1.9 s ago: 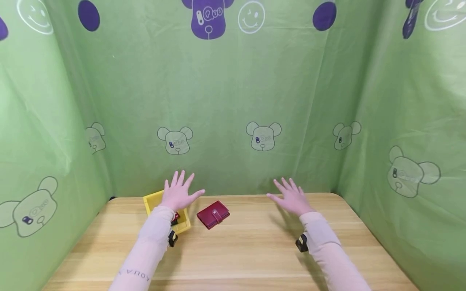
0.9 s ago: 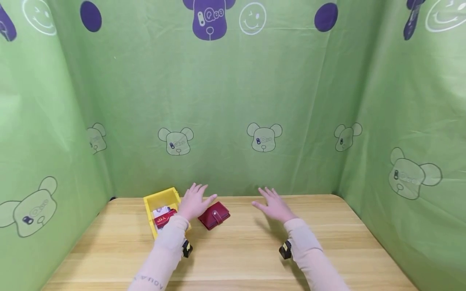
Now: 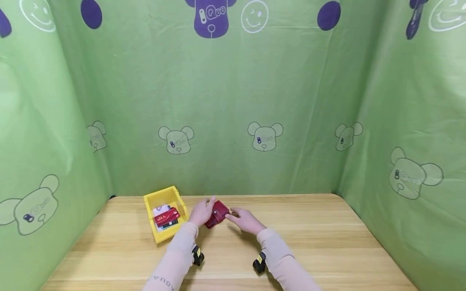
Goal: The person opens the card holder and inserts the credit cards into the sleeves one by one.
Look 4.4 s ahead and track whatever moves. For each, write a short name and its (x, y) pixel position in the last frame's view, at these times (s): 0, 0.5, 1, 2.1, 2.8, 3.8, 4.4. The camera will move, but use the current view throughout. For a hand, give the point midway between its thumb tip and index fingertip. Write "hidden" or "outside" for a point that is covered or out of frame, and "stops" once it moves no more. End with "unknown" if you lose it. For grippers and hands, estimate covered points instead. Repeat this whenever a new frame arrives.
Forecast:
dark red card holder: (217, 213) (220, 215) (222, 216) (229, 234) stops
left hand: (224, 198) (228, 204) (230, 208) (238, 229) (235, 235) stops
right hand: (240, 210) (237, 210) (238, 212) (247, 231) (243, 229) (243, 229) (254, 225)

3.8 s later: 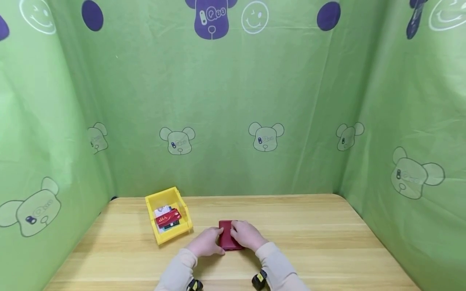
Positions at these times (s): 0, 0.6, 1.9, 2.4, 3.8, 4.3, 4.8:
left hand: (236, 238) (237, 239) (237, 238) (236, 236) (230, 225) (222, 233) (222, 237)
right hand: (244, 229) (255, 226) (254, 226) (252, 232) (253, 235) (257, 235) unknown

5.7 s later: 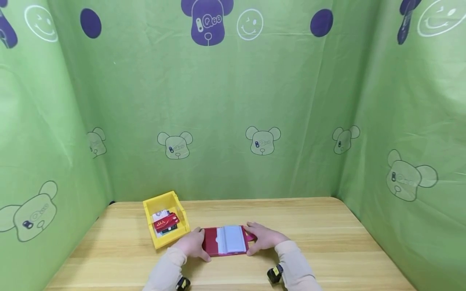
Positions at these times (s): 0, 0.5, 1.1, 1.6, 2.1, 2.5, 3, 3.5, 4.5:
red VIP card: (166, 221) (166, 221) (166, 221) (166, 221) (170, 220) (172, 219) (174, 217) (169, 218) (170, 208)
left hand: (220, 243) (214, 232) (192, 214) (187, 213) (183, 221) (184, 221) (183, 219) (180, 210) (181, 200)

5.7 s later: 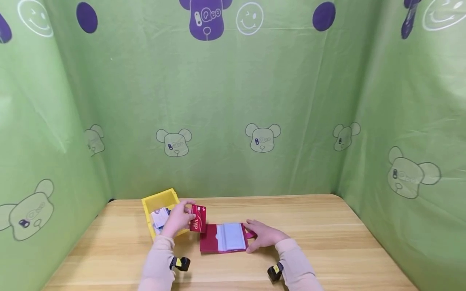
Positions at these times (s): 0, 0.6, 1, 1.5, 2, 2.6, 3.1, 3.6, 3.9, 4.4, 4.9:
red VIP card: (197, 218) (211, 227) (214, 232) (218, 236) (221, 237) (226, 237) (229, 236) (231, 236) (233, 237) (233, 235) (234, 232)
left hand: (207, 208) (216, 217) (219, 222) (222, 226) (225, 228) (231, 229) (234, 230) (236, 231) (239, 232) (244, 233) (249, 230)

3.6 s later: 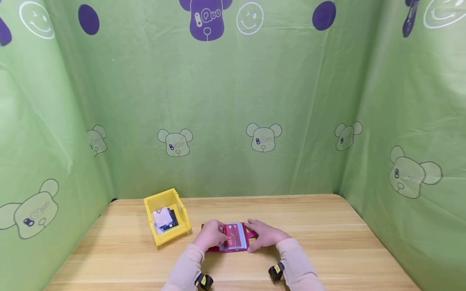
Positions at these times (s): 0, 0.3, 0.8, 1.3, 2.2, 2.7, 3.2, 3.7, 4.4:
red VIP card: (232, 236) (234, 236) (234, 235) (235, 232) (220, 234) (214, 237) stops
left hand: (237, 230) (240, 232) (244, 233) (250, 230) (231, 227) (217, 234) (199, 223) (183, 198) (176, 196)

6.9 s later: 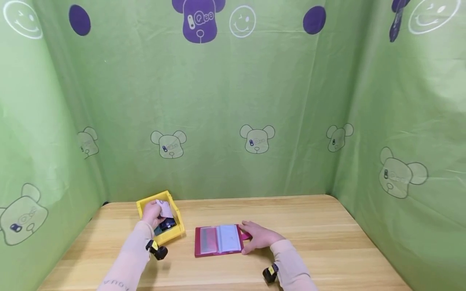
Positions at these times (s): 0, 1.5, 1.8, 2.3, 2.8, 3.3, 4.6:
white patterned card: hidden (185, 213) (199, 222) (212, 232) (214, 234) (216, 234) (225, 227)

